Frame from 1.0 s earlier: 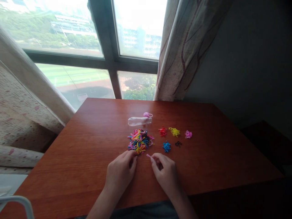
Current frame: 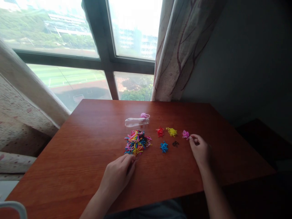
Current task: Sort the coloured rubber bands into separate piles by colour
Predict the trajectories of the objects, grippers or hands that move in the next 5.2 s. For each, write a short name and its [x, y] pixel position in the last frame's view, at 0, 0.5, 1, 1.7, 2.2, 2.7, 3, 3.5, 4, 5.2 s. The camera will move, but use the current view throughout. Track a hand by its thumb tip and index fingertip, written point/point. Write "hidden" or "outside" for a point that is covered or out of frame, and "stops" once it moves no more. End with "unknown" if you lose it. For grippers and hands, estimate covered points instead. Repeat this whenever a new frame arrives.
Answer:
left hand: [133, 162]/[134, 163] [147, 160]/[149, 161] [164, 148]/[164, 150] [167, 144]/[167, 145] [128, 156]/[131, 154] [124, 151]/[125, 149] [129, 154]/[131, 152] [130, 154]/[132, 153] [129, 156]/[135, 148] [126, 164]/[130, 160]
right hand: [191, 137]/[191, 137] [180, 151]/[177, 150] [174, 157]/[170, 157] [174, 157]/[170, 157] [161, 161]/[157, 162] [150, 154]/[150, 143] [149, 150]/[148, 139] [145, 155]/[139, 147] [146, 158]/[138, 152] [148, 156]/[146, 157]

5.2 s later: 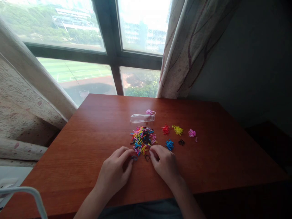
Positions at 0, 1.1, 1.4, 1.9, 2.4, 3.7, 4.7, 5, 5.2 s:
blue rubber band: [134, 157] [138, 159] [151, 152] [171, 142] hidden hidden hidden hidden hidden
left hand: [131, 159]/[135, 155] [134, 159]/[136, 161] [147, 151]/[148, 152] [167, 142]/[169, 143] [143, 145]/[145, 144] [133, 156]/[137, 155] stops
right hand: [153, 152]/[150, 154] [154, 160]/[151, 163] [154, 162]/[151, 166] [155, 162]/[152, 163] [152, 161]/[150, 164] [150, 156]/[146, 158] [147, 153]/[145, 155] stops

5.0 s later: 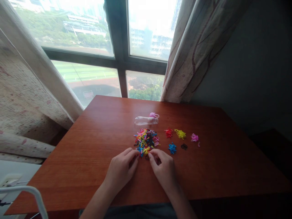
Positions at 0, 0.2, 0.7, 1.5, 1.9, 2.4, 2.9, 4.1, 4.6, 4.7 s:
right hand: [151, 154]/[149, 155] [153, 155]/[150, 157] [157, 155]/[154, 157] [152, 159]/[149, 160] [154, 161]/[150, 163] [178, 150]/[177, 150] [177, 152]/[174, 151] [176, 152]/[174, 151] [173, 151]/[170, 151] [174, 152]/[171, 152]

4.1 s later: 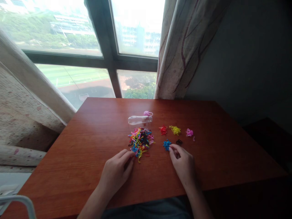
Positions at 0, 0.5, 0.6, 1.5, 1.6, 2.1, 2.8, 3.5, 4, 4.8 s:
red rubber band: [146, 155] [146, 155] [146, 155] [146, 155] [146, 155] [147, 154] [164, 127] hidden hidden hidden
left hand: [132, 159]/[136, 157] [132, 159]/[135, 158] [132, 159]/[135, 158] [136, 158]/[138, 157] [139, 158]/[141, 157] [142, 156]/[145, 158] [161, 129]/[161, 130] [135, 145]/[137, 144] [131, 157]/[134, 157] [131, 159]/[135, 158]
right hand: [171, 149]/[169, 148] [168, 148]/[166, 149] [169, 149]/[166, 149] [168, 153]/[164, 154] [161, 155]/[158, 158] [160, 157]/[156, 159] [160, 157]/[156, 159] [158, 157]/[155, 159] [145, 165]/[143, 165] [145, 164]/[141, 167]

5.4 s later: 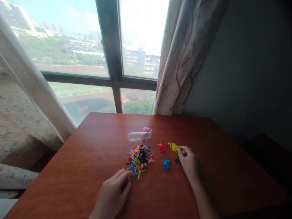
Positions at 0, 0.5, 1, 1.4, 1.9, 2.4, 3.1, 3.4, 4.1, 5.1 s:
blue rubber band: hidden hidden hidden hidden hidden hidden [137, 175] [136, 172] [167, 161] hidden
left hand: [130, 178]/[134, 179] [128, 177]/[132, 177] [129, 175]/[132, 171] [131, 178]/[134, 174] [131, 177]/[135, 174] [131, 178]/[134, 177] [136, 177]/[137, 178] [135, 174]/[137, 173] [166, 162]/[166, 164] [132, 174]/[135, 175]
right hand: [179, 148]/[178, 150] [168, 161]/[167, 161] [154, 177]/[149, 179] [154, 177]/[149, 179] [154, 177]/[149, 179] [154, 177]/[149, 179] [154, 177]/[149, 178] [154, 177]/[149, 179] [156, 182]/[152, 185] [151, 176]/[148, 175]

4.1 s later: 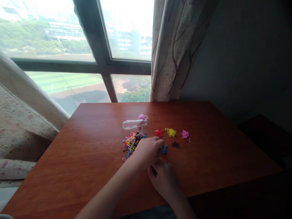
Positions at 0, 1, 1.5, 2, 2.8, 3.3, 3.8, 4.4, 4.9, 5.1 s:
black rubber band: hidden hidden hidden hidden hidden hidden [133, 167] [177, 147] stops
left hand: [161, 148]/[162, 150] [128, 161]/[131, 162] stops
right hand: [152, 166]/[149, 169] [148, 161]/[144, 160] [143, 166]/[138, 164] [147, 162]/[142, 158] [147, 163]/[143, 164] [133, 172]/[132, 172] [139, 171]/[136, 173] [178, 149]/[179, 151] stops

